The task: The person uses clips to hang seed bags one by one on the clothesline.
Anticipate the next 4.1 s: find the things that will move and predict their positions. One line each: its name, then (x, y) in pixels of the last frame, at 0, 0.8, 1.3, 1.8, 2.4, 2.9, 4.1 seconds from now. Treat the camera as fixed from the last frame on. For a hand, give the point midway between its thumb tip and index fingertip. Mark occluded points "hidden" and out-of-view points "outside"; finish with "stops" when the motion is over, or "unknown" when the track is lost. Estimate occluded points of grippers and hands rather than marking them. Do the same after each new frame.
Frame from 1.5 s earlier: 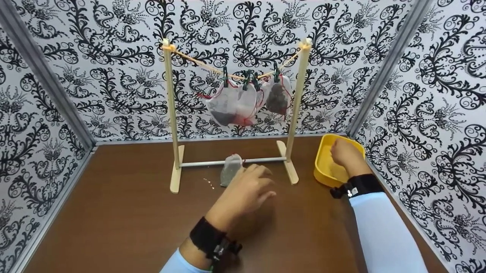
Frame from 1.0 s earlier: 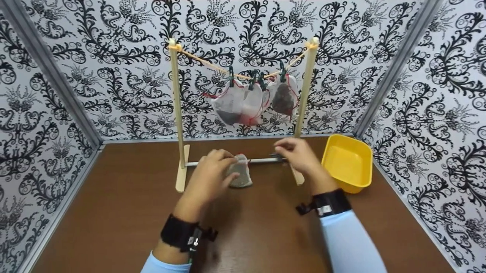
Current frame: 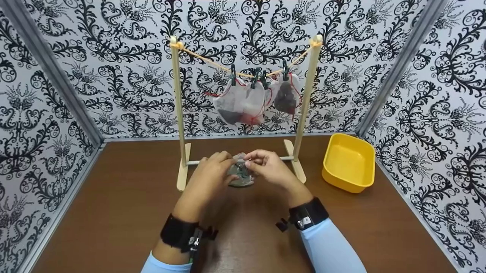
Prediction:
white mesh bag of gray-green seeds: (241, 174) (237, 173) (247, 178) (241, 167) (225, 109) (226, 99) hidden
dark green clip: (244, 170) (233, 165) (232, 165) (215, 153) (200, 63) (206, 60) hidden
left hand: (239, 172) (225, 169) (225, 169) (209, 153) (190, 64) (192, 55) unknown
right hand: (246, 165) (245, 176) (249, 171) (243, 158) (230, 95) (228, 74) unknown

